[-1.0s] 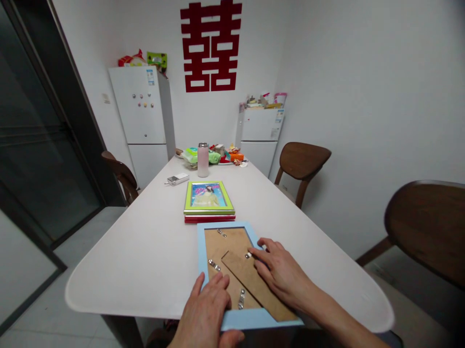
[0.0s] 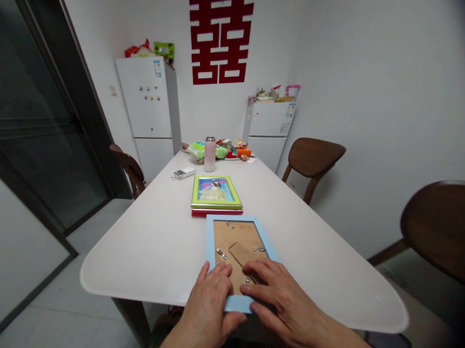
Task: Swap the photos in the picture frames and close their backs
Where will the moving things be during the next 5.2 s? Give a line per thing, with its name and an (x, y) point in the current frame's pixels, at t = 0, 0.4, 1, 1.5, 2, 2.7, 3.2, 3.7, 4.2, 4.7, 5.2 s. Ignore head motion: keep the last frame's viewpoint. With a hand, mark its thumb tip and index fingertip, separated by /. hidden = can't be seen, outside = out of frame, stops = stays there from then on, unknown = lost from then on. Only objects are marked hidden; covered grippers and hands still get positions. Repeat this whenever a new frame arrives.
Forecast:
light blue picture frame: (240, 255) (240, 257) (242, 261) (244, 259) (246, 262) (285, 242) (302, 229) (304, 229) (300, 233) stops
lime green picture frame: (216, 191) (216, 191) (216, 191) (216, 191) (216, 191) (216, 191) (216, 191) (216, 191) (217, 208) (248, 266) (232, 270)
brown backing board with stand: hidden hidden hidden hidden hidden hidden hidden hidden hidden (248, 266) (232, 270)
photo of a girl in a green dress: (216, 190) (216, 190) (216, 190) (216, 190) (216, 190) (216, 190) (216, 190) (216, 190) (217, 206) hidden hidden
left hand: (239, 322)/(236, 291) (236, 324)/(235, 296) (236, 326)/(237, 295) (234, 323)/(236, 294) (255, 338)/(249, 288) (293, 261)/(261, 231) (289, 261)/(287, 240) (242, 233)/(236, 223) (210, 216)/(213, 213) (256, 341)/(257, 288) (244, 332)/(251, 301)
right hand: (256, 303)/(240, 291) (228, 256)/(220, 258) (231, 231)/(229, 231) (229, 221)/(232, 217) (238, 218)/(238, 224) (304, 248)/(303, 236) (321, 225)/(317, 218) (255, 211)/(252, 202) (220, 237)/(218, 231) (287, 230)/(269, 214) (258, 259)/(252, 237)

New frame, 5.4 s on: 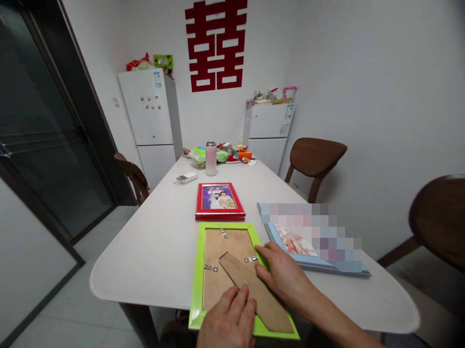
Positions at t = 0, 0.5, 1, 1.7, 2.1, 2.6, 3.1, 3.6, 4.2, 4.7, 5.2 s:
lime green picture frame: (234, 272) (234, 270) (233, 267) (233, 267) (233, 267) (235, 267) (232, 267) (234, 271) (237, 267) (241, 264) (240, 260)
brown backing board with stand: (234, 272) (233, 267) (230, 264) (230, 264) (230, 264) (233, 266) (230, 265) (214, 261) (165, 263) (159, 263) (159, 263)
photo of a girl in a green dress: hidden hidden hidden hidden hidden hidden hidden hidden (256, 283) (251, 260) (221, 258)
cream paper insert with small couple picture: hidden hidden hidden hidden hidden hidden hidden (242, 235) (242, 235) (219, 253) (223, 242)
left hand: (252, 332)/(255, 301) (225, 336)/(222, 306) (224, 338)/(222, 312) (222, 338)/(222, 312) (222, 337)/(224, 306) (223, 335)/(225, 302) (223, 333)/(225, 306) (201, 263)/(194, 243) (152, 257)/(148, 245) (248, 313)/(227, 256) (225, 277)/(236, 248)
right hand: (260, 262)/(252, 253) (252, 252)/(245, 253) (238, 301)/(231, 305) (207, 263)/(210, 269) (212, 257)/(211, 262) (222, 233)/(221, 235) (240, 283)/(233, 260) (233, 272)/(225, 252) (266, 266)/(259, 246) (267, 252)/(269, 228) (263, 250)/(269, 223)

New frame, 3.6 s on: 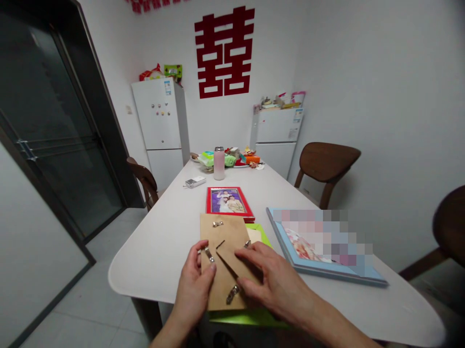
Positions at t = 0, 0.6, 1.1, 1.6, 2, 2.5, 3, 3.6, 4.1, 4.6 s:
lime green picture frame: (247, 272) (248, 269) (254, 264) (254, 260) (245, 267) stops
brown backing board with stand: (230, 259) (180, 261) stops
photo of a girl in a green dress: hidden (268, 287) (262, 263) (232, 259) (207, 257) (240, 244) (247, 241) (246, 247) (247, 249) (288, 275)
cream paper insert with small couple picture: (254, 237) (254, 237) (232, 254) (237, 242) (193, 231) (228, 243) hidden hidden hidden (312, 272)
left hand: (215, 262)/(207, 243) (167, 256)/(162, 244) (261, 313)/(239, 258) (239, 276)/(249, 248) (180, 245)/(179, 233) (208, 255)/(205, 238) (230, 241)/(231, 232) (235, 244)/(240, 238) (232, 247)/(233, 241) (255, 273)/(259, 261)
right hand: (246, 272)/(237, 253) (278, 269)/(270, 249) (280, 254)/(281, 232) (276, 252)/(280, 227) (272, 266)/(266, 249) (260, 235)/(245, 229) (259, 234)/(251, 229) (258, 233)/(252, 225) (259, 229)/(251, 222) unknown

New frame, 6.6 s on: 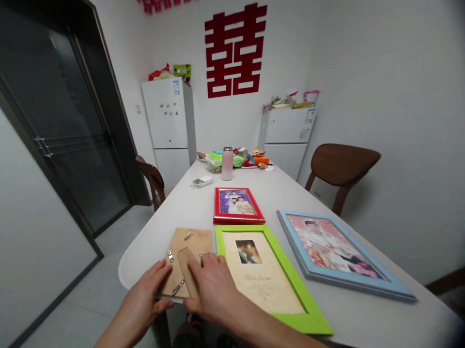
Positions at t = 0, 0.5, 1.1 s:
brown backing board with stand: (187, 262) (244, 265) (258, 267)
left hand: (166, 298)/(171, 268) (240, 315)/(231, 272) (247, 305)/(248, 282)
right hand: (186, 300)/(190, 268) (275, 299)/(254, 275) (293, 304)/(269, 279)

